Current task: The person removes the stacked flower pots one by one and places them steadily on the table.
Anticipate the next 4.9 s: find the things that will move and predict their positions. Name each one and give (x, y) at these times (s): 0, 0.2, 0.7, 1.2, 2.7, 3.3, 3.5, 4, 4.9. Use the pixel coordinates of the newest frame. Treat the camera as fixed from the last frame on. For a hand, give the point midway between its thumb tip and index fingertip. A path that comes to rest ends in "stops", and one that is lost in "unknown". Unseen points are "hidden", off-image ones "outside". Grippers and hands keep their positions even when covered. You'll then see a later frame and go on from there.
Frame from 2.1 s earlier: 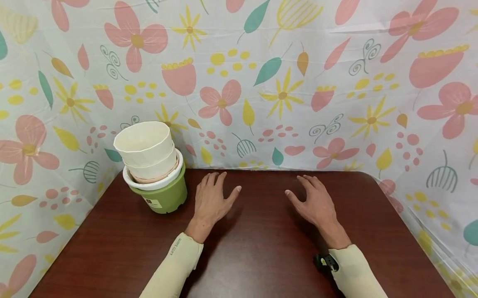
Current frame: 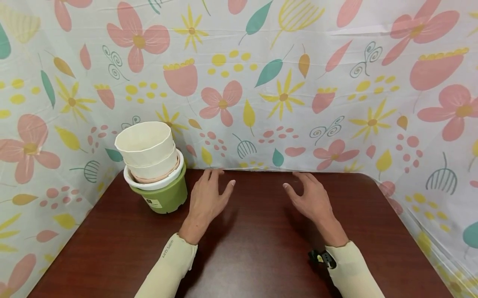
left hand: (236, 177) (236, 176) (234, 176) (229, 174) (194, 172) (170, 169) (158, 166) (123, 163) (124, 172)
right hand: (297, 178) (295, 177) (284, 172) (277, 168) (242, 165) (228, 166) (225, 166) (218, 168) (201, 170)

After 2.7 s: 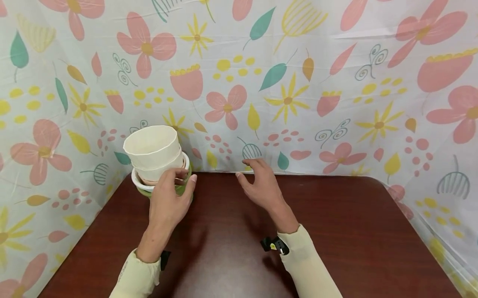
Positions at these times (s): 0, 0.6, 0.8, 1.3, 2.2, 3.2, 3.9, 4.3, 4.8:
green flower pot with nested pots: (153, 191) (153, 191) (153, 191) (153, 191) (153, 191) (153, 191) (160, 193) (162, 194) (165, 196)
left hand: (199, 174) (176, 171) (164, 169) (131, 166) (132, 174) (142, 174) (143, 175) (147, 176) (152, 178)
right hand: (247, 168) (233, 168) (230, 168) (223, 170) (206, 173) (200, 177) (198, 173) stops

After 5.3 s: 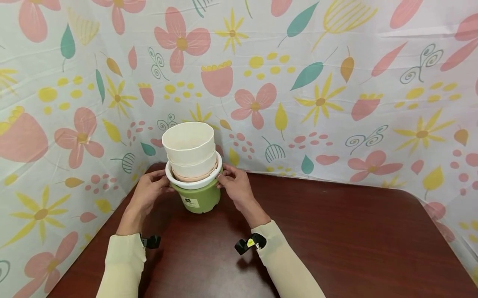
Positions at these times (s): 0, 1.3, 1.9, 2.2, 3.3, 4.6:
white ribbed flower pot: (189, 144) (209, 147) (219, 148) stops
smooth white flower pot: (193, 170) (212, 173) (221, 176) stops
green flower pot with nested pots: (196, 191) (215, 195) (222, 198) stops
left hand: (178, 172) (197, 176) (204, 178) (204, 178) (200, 169) (204, 174)
right hand: (227, 169) (245, 172) (254, 174) (255, 175) (264, 165) (245, 152)

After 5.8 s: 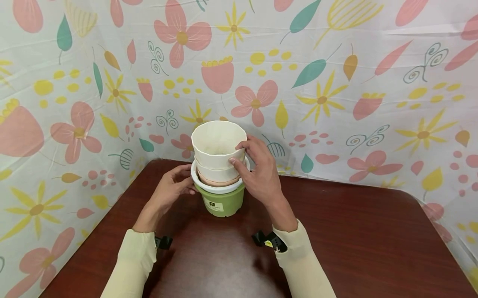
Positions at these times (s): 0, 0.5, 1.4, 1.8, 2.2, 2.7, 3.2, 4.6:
white ribbed flower pot: (219, 145) (222, 140) (232, 131) (240, 127) (249, 125) (266, 128) (278, 132) (290, 157)
right hand: (241, 155) (243, 153) (257, 148) (265, 147) (275, 147) (293, 150) (304, 153) (314, 173)

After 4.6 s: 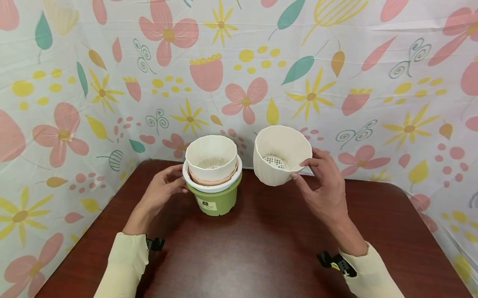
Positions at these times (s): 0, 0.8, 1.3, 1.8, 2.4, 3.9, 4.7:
white ribbed flower pot: (281, 154) (277, 167) (275, 172) stops
right hand: (305, 170) (300, 178) (298, 181) (296, 184) (296, 184) (298, 173) (285, 172)

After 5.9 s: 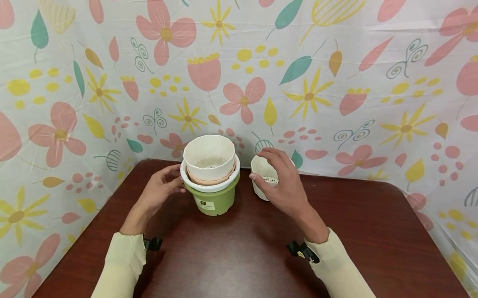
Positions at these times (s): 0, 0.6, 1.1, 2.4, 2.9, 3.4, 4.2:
right hand: (261, 165) (251, 164) (242, 162) (226, 164) stops

